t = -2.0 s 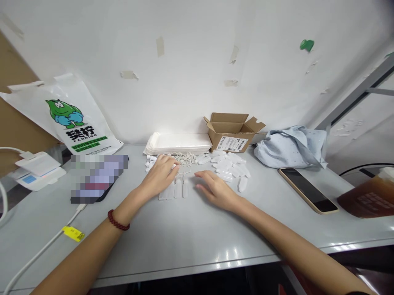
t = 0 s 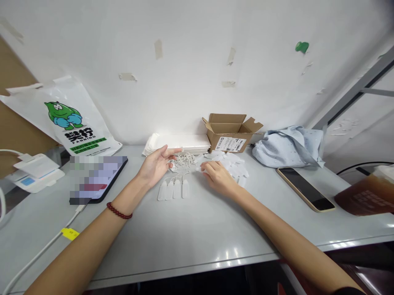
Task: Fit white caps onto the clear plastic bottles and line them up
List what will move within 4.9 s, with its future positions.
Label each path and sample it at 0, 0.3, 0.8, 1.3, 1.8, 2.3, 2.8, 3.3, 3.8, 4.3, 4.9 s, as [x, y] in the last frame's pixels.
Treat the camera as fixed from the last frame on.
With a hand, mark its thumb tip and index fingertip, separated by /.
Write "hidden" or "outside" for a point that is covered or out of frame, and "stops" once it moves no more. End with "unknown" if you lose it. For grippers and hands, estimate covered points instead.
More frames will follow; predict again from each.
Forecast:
clear plastic bottle: [199, 168] [199, 168] [198, 168] [199, 172] [200, 176] [200, 180] [199, 183] stops
small white cap: [172, 165] [177, 166] [186, 169] [195, 172] [198, 170] [199, 171] [199, 171] [199, 171] [199, 173] stops
left hand: [168, 145]/[181, 150] [178, 152]/[186, 157] [194, 173]/[199, 173] [196, 177]/[200, 174] [197, 180]/[201, 173] [199, 189]/[204, 172] [196, 188]/[204, 176] [200, 186]/[204, 173] stops
right hand: [206, 171]/[201, 173] [204, 172]/[201, 171] [202, 176]/[198, 163] [201, 177]/[196, 170] [201, 175]/[200, 170] [202, 175]/[199, 172] [199, 176]/[197, 172] [200, 177]/[197, 173] [198, 179]/[195, 176] [202, 178]/[194, 175] [199, 179]/[199, 176]

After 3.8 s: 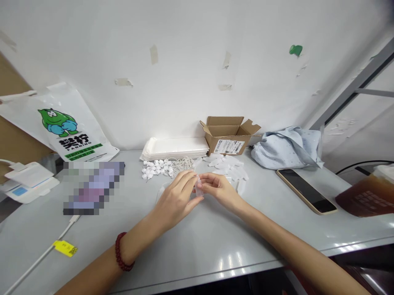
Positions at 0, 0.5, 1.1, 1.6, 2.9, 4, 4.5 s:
clear plastic bottle: [199, 187] [199, 188] [199, 188] [199, 189] [189, 195] stops
small white cap: [198, 178] [198, 178] [198, 179] [198, 180] hidden [189, 185] [189, 185]
left hand: [201, 195]/[203, 181] [199, 193]/[203, 180] [199, 194]/[202, 179] [200, 196]/[202, 182] [189, 201]/[193, 187] [163, 172]/[173, 169] [166, 176]/[176, 180]
right hand: [197, 185]/[194, 181] [200, 183]/[193, 180] [197, 184]/[198, 181] [197, 183]/[197, 183] [194, 198]/[192, 192] [203, 172]/[198, 169] [201, 163]/[198, 164]

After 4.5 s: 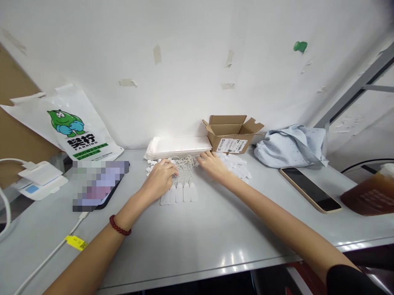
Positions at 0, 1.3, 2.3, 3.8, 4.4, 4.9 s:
clear plastic bottle: [199, 160] [201, 177] [204, 176] [199, 183] stops
left hand: [169, 175]/[180, 178] [190, 178]/[199, 173] [194, 186]/[201, 178] [200, 193]/[202, 178] stops
right hand: [204, 162]/[201, 163] [203, 183]/[201, 179] [205, 181]/[202, 171] [199, 185]/[199, 177] stops

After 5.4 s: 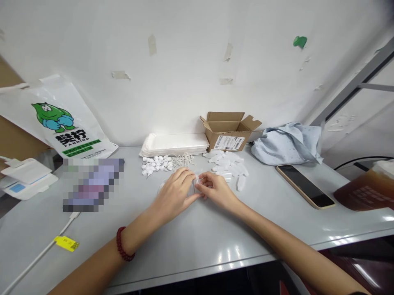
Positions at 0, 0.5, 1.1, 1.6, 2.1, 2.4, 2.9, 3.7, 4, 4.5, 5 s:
clear plastic bottle: hidden hidden hidden [219, 174] [218, 177] [217, 177] [204, 174] [202, 179] [201, 180] [201, 183] [200, 179]
left hand: [199, 193]/[199, 180] [196, 195]/[197, 180] [200, 192]/[198, 179] [173, 167]/[174, 164] [176, 167]/[175, 163] [175, 161]/[174, 154] [192, 173]/[196, 176] [197, 180]/[199, 178] [197, 181]/[196, 178] [198, 182]/[201, 181] [198, 181]/[201, 182]
right hand: [196, 185]/[197, 182] [196, 188]/[196, 188] [198, 187]/[196, 189] [220, 175]/[214, 171] [223, 179]/[218, 178] [220, 180]/[216, 177] [208, 177]/[204, 173] [205, 184]/[195, 175] [203, 186]/[195, 178] [203, 188]/[194, 180] [201, 182]/[197, 177]

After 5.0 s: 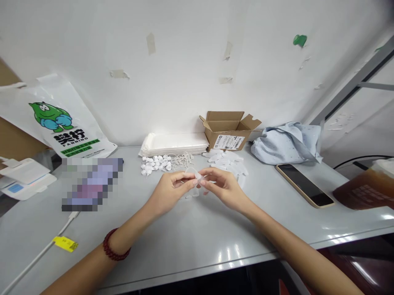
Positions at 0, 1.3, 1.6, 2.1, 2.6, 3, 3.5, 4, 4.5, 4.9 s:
clear plastic bottle: [199, 179] [202, 184] [201, 188] stops
left hand: [198, 181]/[201, 182] [203, 191]/[204, 173] [200, 191]/[206, 178] [202, 194]/[206, 181] [202, 194]/[205, 181] [200, 193]/[204, 181] [200, 195]/[201, 179] [200, 194]/[201, 183] [201, 195]/[201, 180] [202, 196]/[200, 178]
right hand: [201, 182]/[197, 177] [204, 177]/[195, 176] [200, 180]/[199, 181] [202, 182]/[201, 185] stops

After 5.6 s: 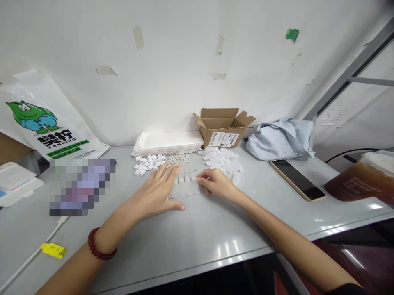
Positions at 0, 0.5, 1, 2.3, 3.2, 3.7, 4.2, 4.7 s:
clear plastic bottle: hidden hidden [211, 164] [213, 170] [194, 176] [195, 172] stops
left hand: [184, 206]/[182, 167] [168, 205]/[168, 163] [166, 167]/[168, 164] [157, 150]/[164, 163] [187, 174]/[189, 156] [194, 181]/[194, 161] [195, 182]/[196, 160] [192, 181]/[194, 162]
right hand: [199, 179]/[198, 183] [199, 180]/[197, 184] [216, 166]/[214, 163] [217, 173]/[215, 171] [195, 181]/[194, 178] [198, 176]/[192, 165] [196, 179]/[190, 167] [199, 172]/[193, 166]

